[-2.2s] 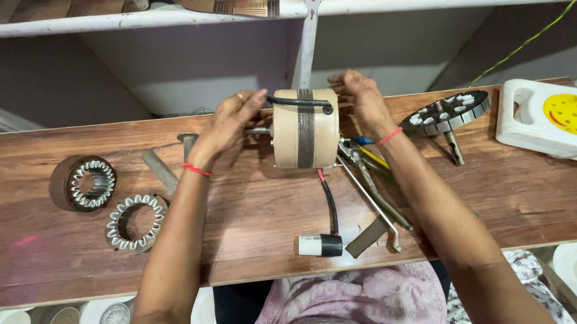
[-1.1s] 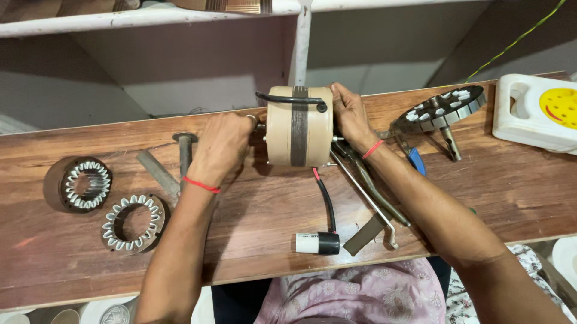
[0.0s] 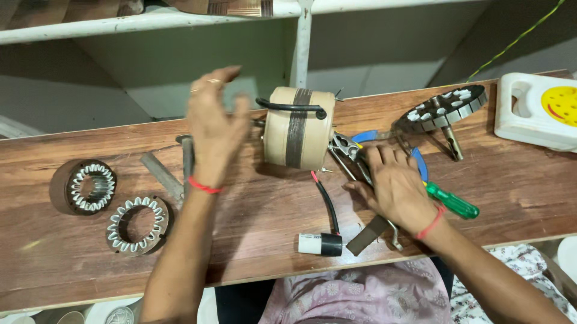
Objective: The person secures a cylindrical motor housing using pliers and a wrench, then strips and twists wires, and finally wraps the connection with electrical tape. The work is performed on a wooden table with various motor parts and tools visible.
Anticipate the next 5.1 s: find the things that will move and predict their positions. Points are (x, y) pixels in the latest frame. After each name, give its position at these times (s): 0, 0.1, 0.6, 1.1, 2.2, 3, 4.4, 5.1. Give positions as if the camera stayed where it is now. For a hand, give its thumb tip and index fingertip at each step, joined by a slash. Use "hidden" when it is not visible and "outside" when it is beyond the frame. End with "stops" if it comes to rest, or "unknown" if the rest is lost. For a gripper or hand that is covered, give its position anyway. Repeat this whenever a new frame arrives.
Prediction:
beige cylindrical motor housing: (298, 128) (298, 128) (304, 129) (291, 132) (290, 138) stops
large metal combination pliers: (353, 155) (353, 155) (357, 160) (357, 163) (368, 132) (367, 129) (366, 126) (366, 125)
left hand: (241, 98)/(235, 71) (317, 102)/(264, 56) (336, 115)/(301, 101) (317, 116)/(289, 99) (313, 132)/(287, 104) (308, 131)/(285, 99) (308, 129)/(283, 103) (307, 130)/(283, 105)
right hand: (350, 185)/(368, 151) (352, 190)/(367, 160) (358, 194)/(376, 178) (363, 201)/(377, 182) (379, 163)/(385, 140) (384, 157)/(389, 136) (396, 168)/(392, 138) (390, 160)/(391, 132)

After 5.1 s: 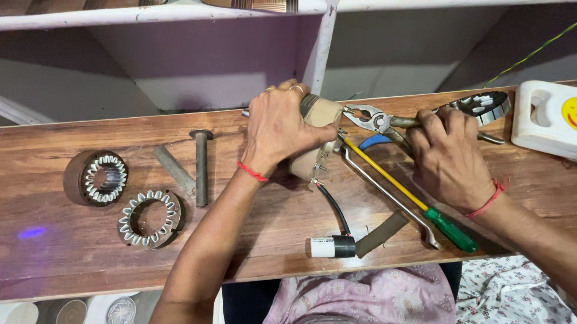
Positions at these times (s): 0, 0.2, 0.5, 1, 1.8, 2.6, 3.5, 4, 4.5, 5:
large metal combination pliers: (388, 124) (388, 120) (386, 123) (386, 136) stops
left hand: (329, 127)/(304, 101) (328, 127)/(305, 96) (329, 127)/(305, 96) (325, 123)/(302, 86) (317, 125)/(297, 84) (319, 125)/(297, 84) (321, 125)/(298, 86) stops
right hand: (410, 161)/(412, 132) (425, 160)/(417, 128) (410, 161)/(420, 148) (407, 173)/(409, 149) (404, 160)/(403, 143) (409, 158)/(406, 139) (406, 153)/(405, 137) (421, 175)/(413, 148) (414, 186)/(410, 153) (406, 160)/(409, 140)

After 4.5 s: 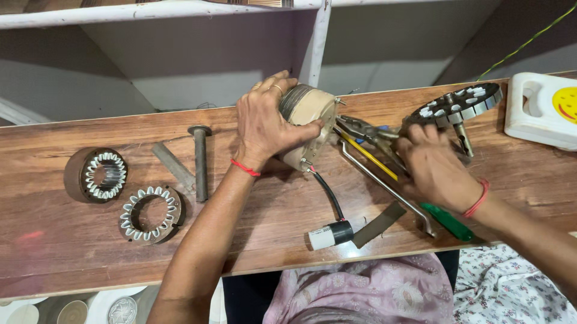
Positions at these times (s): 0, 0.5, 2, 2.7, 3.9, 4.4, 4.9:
large metal combination pliers: (377, 136) (379, 133) (387, 133) (373, 150) (368, 155) (368, 151) (371, 148)
left hand: (314, 122)/(293, 85) (316, 122)/(294, 84) (323, 107)/(296, 78) (337, 96)/(303, 89) stops
right hand: (408, 182)/(403, 149) (399, 156)/(401, 136) (408, 166)/(412, 139) (403, 180)/(404, 150) (407, 191)/(399, 164) (401, 187)/(399, 161) (406, 166)/(406, 151)

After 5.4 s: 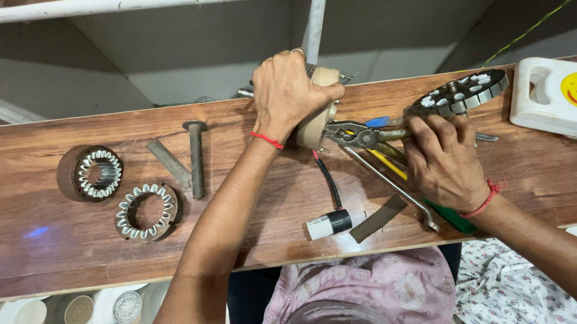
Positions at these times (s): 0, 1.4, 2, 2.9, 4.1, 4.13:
large metal combination pliers: (373, 138) (374, 138) (370, 155) (370, 149) (376, 139) (375, 139)
right hand: (408, 154)/(407, 137) (411, 156)/(407, 137) (419, 199)/(391, 190) (410, 187)/(407, 175) (411, 167)/(410, 147) (409, 169)/(410, 147)

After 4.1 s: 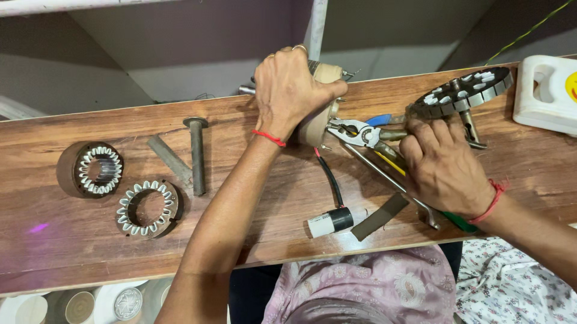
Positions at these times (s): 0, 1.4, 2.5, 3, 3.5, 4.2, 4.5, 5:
beige cylindrical motor housing: (309, 104) (309, 101) (303, 96) stops
large metal combination pliers: (375, 137) (375, 149) (366, 142) (365, 147) (369, 137) stops
left hand: (337, 82)/(302, 72) (339, 70)/(304, 63) (327, 59)/(291, 61) (327, 57)/(293, 61) (321, 56)/(290, 61) stops
right hand: (409, 167)/(410, 145) (411, 182)/(406, 154) (394, 162)/(395, 142) (405, 179)/(396, 157) (407, 168)/(398, 141) (400, 147)/(403, 129) (398, 146)/(400, 126) (406, 160)/(402, 141)

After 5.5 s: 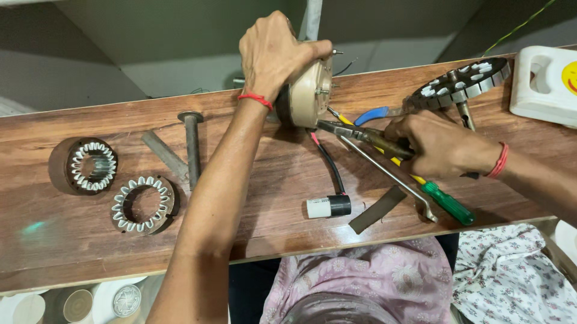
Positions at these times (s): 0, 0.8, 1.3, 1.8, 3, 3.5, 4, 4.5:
beige cylindrical motor housing: (300, 88) (305, 89) (307, 87) (318, 78) (314, 88) stops
large metal combination pliers: (365, 136) (392, 129) (422, 126) stops
left hand: (325, 50)/(291, 53) (335, 51)/(303, 53) (316, 37)/(291, 24) (280, 81)/(270, 79) (250, 106)/(255, 98) (258, 103)/(262, 92) (244, 108)/(248, 107) (256, 103)/(263, 83)
right hand: (410, 165)/(393, 145) (411, 163)/(413, 144) (358, 97)/(362, 94) (350, 94)/(361, 101) (355, 94)/(360, 105) stops

